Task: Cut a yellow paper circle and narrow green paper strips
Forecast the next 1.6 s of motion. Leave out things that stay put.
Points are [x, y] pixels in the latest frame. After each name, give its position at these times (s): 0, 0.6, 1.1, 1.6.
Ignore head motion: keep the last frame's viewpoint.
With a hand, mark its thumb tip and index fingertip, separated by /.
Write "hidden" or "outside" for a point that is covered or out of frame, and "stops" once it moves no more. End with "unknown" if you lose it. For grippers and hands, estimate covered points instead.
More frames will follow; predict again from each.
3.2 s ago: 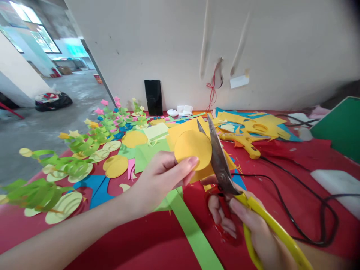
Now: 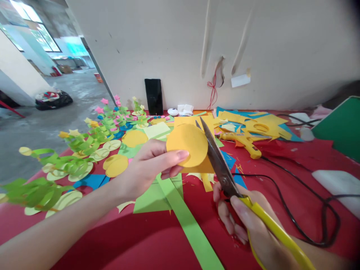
scissors with yellow and red handles: [228, 185] [236, 168] [243, 153] [243, 149]
yellow paper circle: [187, 146] [185, 146] [209, 183] [204, 190]
yellow paper piece with a round cutout: [201, 167] [186, 162] stops
left hand: [186, 155]/[166, 178] [184, 155]/[165, 176] [208, 190]/[199, 204] [197, 183]/[192, 196]

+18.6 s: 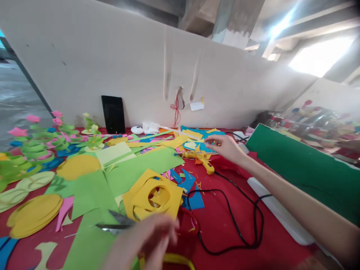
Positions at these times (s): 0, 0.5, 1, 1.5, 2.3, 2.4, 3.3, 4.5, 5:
translucent hot glue stick: [180, 134] [145, 146] [161, 143] [166, 144] [179, 165] [178, 166] [185, 151] [181, 153] [170, 136]
small pale yellow paper star: hidden hidden [172, 155] [172, 156] [176, 171] [176, 173] [170, 173] hidden hidden
right hand: [207, 145]/[205, 143] [191, 167]/[192, 164] [189, 169]/[191, 166] [186, 173]/[187, 170] [186, 161]/[186, 164] [186, 161]/[184, 163] [182, 158]/[182, 160] [177, 177]/[176, 152] [178, 178]/[173, 154]

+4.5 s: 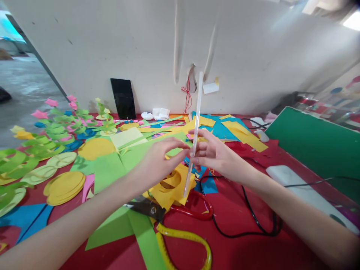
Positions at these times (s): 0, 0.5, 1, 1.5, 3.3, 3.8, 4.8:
translucent hot glue stick: [195, 135] [184, 116] [183, 140] [226, 114] hidden hidden hidden
left hand: [186, 151]/[188, 150] [195, 154]/[190, 159] [189, 155]/[184, 165] unknown
right hand: [192, 160]/[189, 135] [193, 161]/[186, 136] [191, 162]/[183, 153] [240, 125]/[241, 125] [178, 141]/[177, 141] [203, 122]/[204, 121] [217, 111]/[218, 114]

